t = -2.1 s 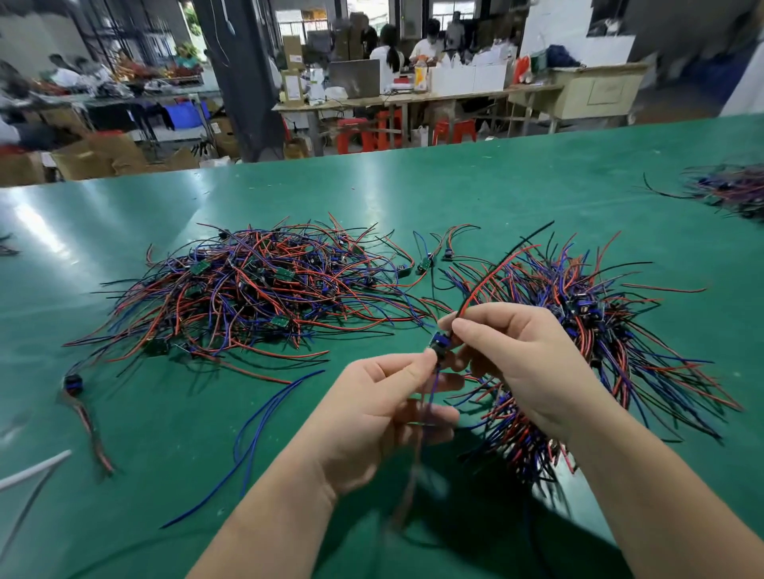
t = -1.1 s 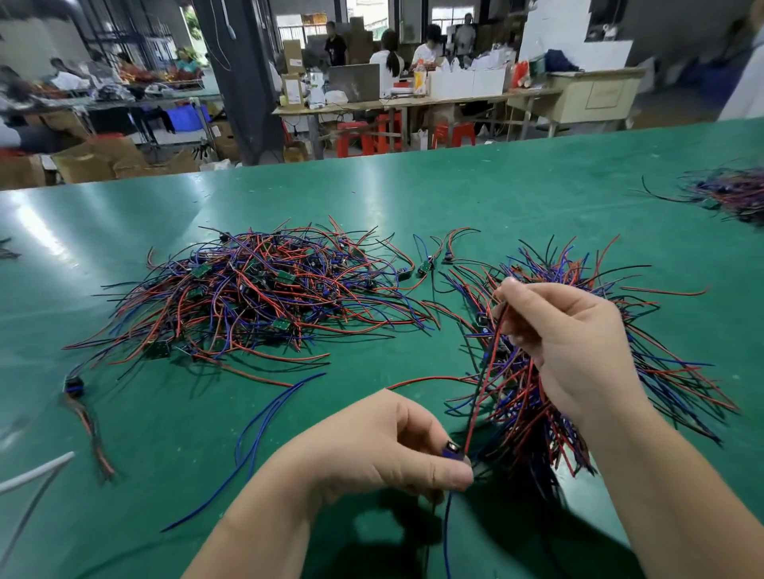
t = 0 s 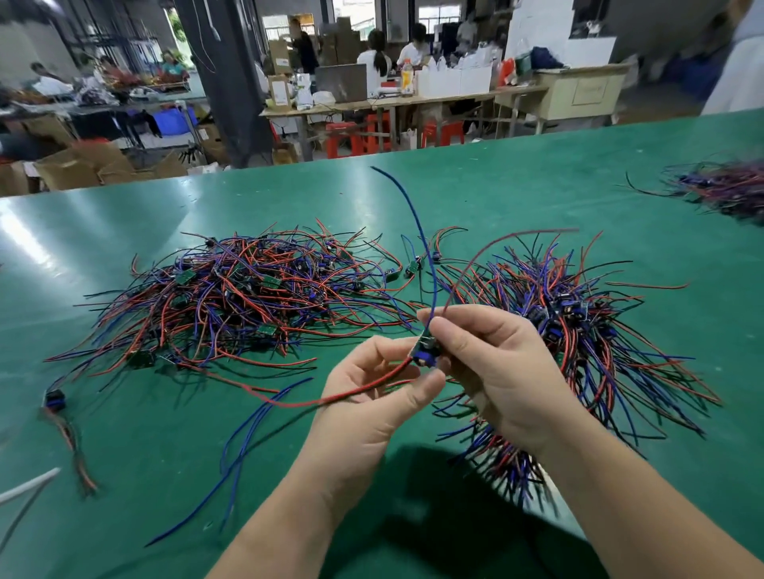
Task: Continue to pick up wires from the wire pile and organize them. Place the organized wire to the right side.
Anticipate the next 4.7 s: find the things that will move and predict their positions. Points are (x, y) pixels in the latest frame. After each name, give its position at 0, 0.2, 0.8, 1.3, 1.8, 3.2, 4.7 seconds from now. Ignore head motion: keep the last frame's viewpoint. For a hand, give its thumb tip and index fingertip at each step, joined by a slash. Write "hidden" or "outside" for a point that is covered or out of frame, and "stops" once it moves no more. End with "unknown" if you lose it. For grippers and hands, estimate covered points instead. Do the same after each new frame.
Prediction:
small circuit board with red, black and blue wires: (426, 351) (433, 342) (443, 381) (483, 426) (378, 368) hidden hidden
left hand: (448, 385)/(427, 359) (434, 368)/(437, 346) (443, 390)/(457, 396) (501, 440)/(493, 472) (396, 352)/(401, 374) (269, 346)/(249, 364) (431, 388)/(429, 400)
right hand: (436, 334)/(419, 326) (450, 327)/(432, 327) (424, 355)/(404, 371) (486, 291)/(477, 306) (460, 301)/(473, 271) (486, 310)/(495, 266) (413, 368)/(403, 352)

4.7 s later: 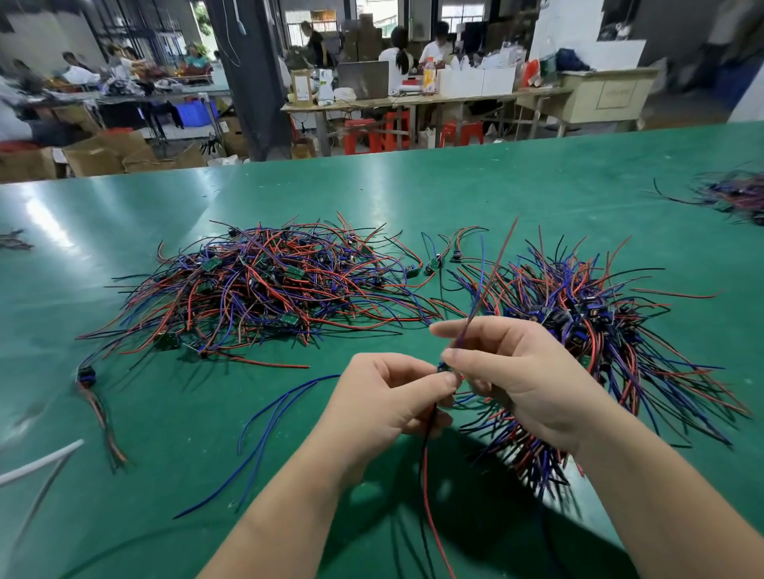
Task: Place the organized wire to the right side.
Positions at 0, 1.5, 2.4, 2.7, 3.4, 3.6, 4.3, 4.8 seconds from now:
small circuit board with red, black and blue wires: (445, 369) (436, 326) (462, 376) (471, 440) (430, 362) (450, 333) (513, 312) (560, 297)
left hand: (457, 381)/(456, 393) (437, 342)/(450, 330) (477, 389)/(453, 377) (483, 454)/(458, 436) (438, 361)/(415, 357) (429, 344)/(422, 353) (291, 363)/(295, 367) (450, 363)/(467, 360)
right hand: (440, 361)/(430, 344) (454, 333)/(450, 326) (454, 350)/(464, 358) (512, 291)/(524, 297) (419, 389)/(417, 343) (431, 353)/(441, 321) (503, 316)/(523, 263) (428, 384)/(407, 305)

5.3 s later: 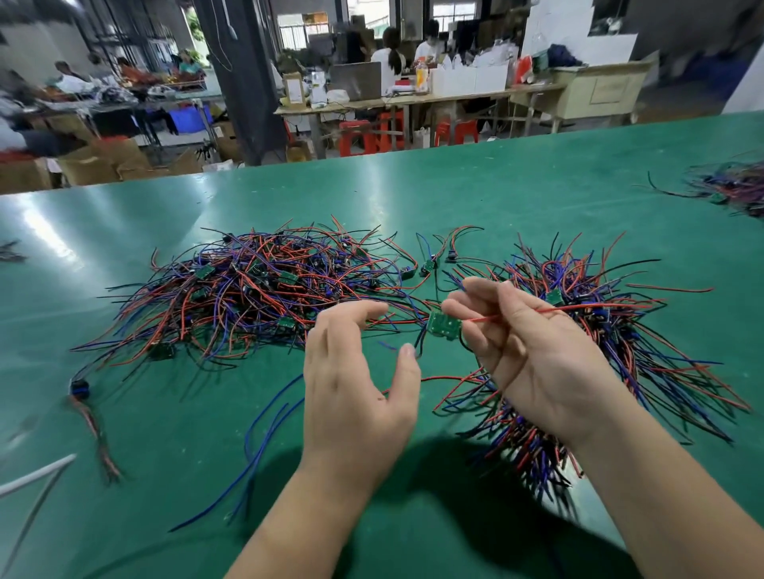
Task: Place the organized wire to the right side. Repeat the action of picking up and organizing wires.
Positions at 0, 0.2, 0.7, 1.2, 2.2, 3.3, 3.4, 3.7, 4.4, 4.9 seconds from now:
small circuit board with red, black and blue wires: (444, 325) (454, 320) (430, 309) (440, 320) (454, 386) (384, 331) (406, 337) (467, 335) (436, 354) (467, 402)
left hand: (406, 343)/(383, 304) (437, 350)/(424, 320) (408, 330)/(425, 338) (421, 352)/(448, 371) (473, 410)/(448, 403) (410, 344)/(381, 332) (420, 346)/(399, 337) (446, 380)/(455, 347) (448, 368)/(440, 358) (484, 424)/(464, 412)
right hand: (496, 283)/(464, 288) (509, 283)/(474, 280) (483, 291)/(497, 352) (473, 309)/(445, 294) (467, 320)/(465, 321) (427, 381)/(430, 339) (410, 387)/(413, 348) (474, 314)/(462, 309) (437, 346)/(431, 347) (471, 310)/(468, 315)

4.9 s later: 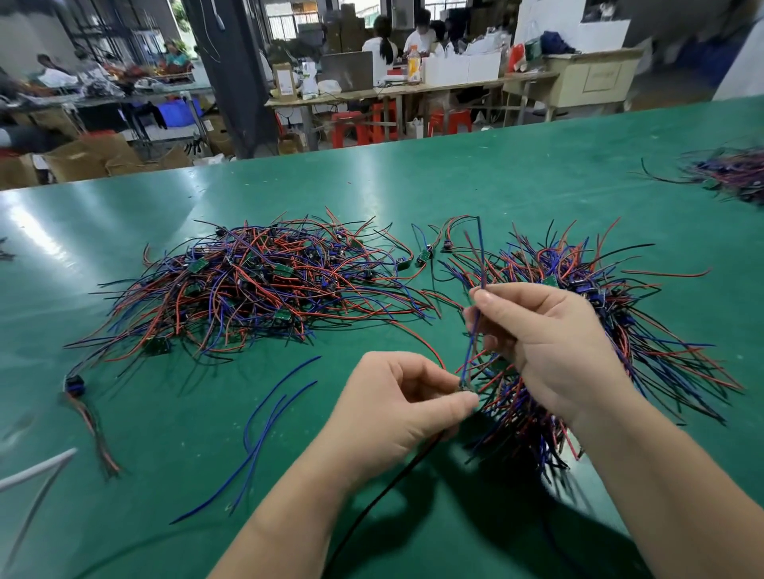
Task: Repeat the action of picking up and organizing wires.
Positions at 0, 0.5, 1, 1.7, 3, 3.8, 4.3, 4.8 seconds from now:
small circuit board with red, black and blue wires: (467, 388) (443, 405) (427, 404) (387, 342) hidden hidden hidden hidden
small circuit board with red, black and blue wires: hidden hidden hidden hidden hidden (205, 261) (429, 315) (472, 300)
left hand: (484, 409)/(464, 398) (463, 411)/(441, 410) (445, 409)/(428, 407) (390, 326)/(388, 336) (248, 357)/(228, 333) (186, 277)/(188, 257) (503, 417)/(555, 356) (439, 345)/(446, 342)
right hand: (469, 297)/(467, 301) (506, 275)/(513, 289) (495, 289)/(488, 295) (463, 328)/(473, 302) (530, 291)/(536, 248) (458, 318)/(444, 314) (444, 326)/(426, 301) (488, 277)/(472, 293)

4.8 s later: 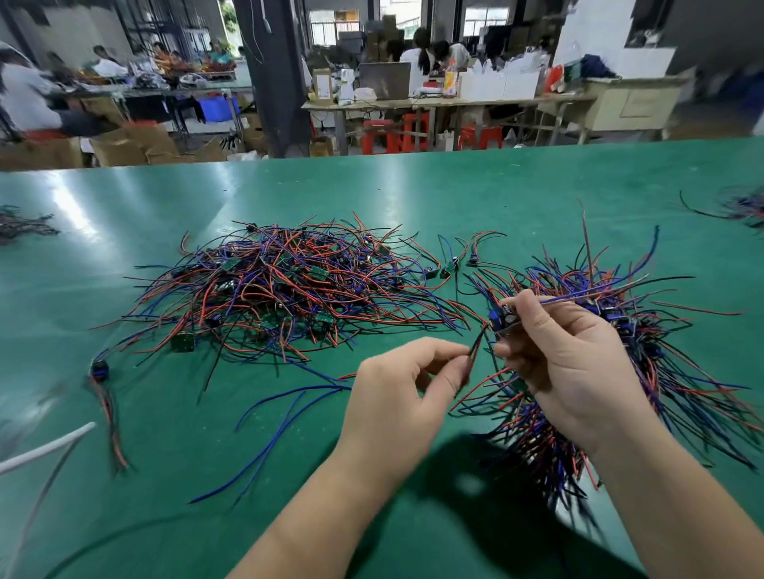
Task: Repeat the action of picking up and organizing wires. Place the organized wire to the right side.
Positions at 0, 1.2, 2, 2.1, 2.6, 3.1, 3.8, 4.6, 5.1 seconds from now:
small circuit board with red, black and blue wires: (503, 318) (479, 376) (484, 437) (476, 396) (450, 351) (469, 369) (469, 412) (430, 391) (466, 362)
left hand: (465, 359)/(472, 356) (452, 362)/(447, 377) (510, 411)/(522, 398) (487, 380)/(483, 369) (475, 356)/(437, 361) (479, 374)/(475, 363) (474, 404)/(473, 390) (437, 391)/(439, 384) (464, 368)/(464, 363)
right hand: (522, 297)/(503, 311) (467, 343)/(460, 332) (595, 274)/(573, 265) (571, 285)/(560, 273) (467, 352)/(464, 328) (483, 337)/(477, 326) (518, 301)/(515, 322) (581, 282)/(542, 314) (453, 376)/(446, 347)

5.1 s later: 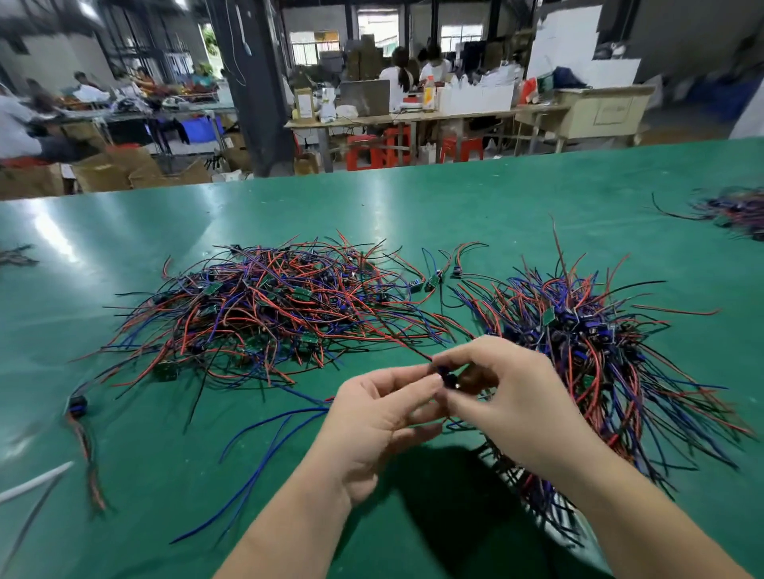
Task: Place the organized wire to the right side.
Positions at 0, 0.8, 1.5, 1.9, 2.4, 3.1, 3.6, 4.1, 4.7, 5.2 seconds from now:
small circuit board with red, black and blue wires: (448, 378) (547, 330) (547, 330) (547, 330) (547, 330) (547, 330) (547, 330) (547, 330) (547, 330) hidden
small circuit board with red, black and blue wires: hidden hidden hidden (419, 348) (377, 342) (483, 312) (494, 307) (410, 364) (454, 408) (483, 442)
small circuit board with red, black and blue wires: hidden hidden hidden (402, 367) (348, 341) (321, 335) hidden hidden hidden hidden
left hand: (445, 384)/(447, 379) (276, 365)/(285, 358) (423, 437)/(437, 426) (439, 409)/(440, 396) (346, 317)/(343, 322) (305, 311)/(328, 322) (362, 331)/(384, 318) (409, 357)/(423, 351) (451, 405)/(469, 409) (482, 449)/(498, 450)
right hand: (436, 392)/(427, 364) (505, 329)/(504, 294) (440, 358)/(408, 352) (454, 369)/(441, 351) (443, 375)/(420, 360) (472, 335)/(458, 318) (502, 309)/(451, 305) (436, 355)/(422, 380) (439, 388)/(441, 380) (551, 286)/(559, 289)

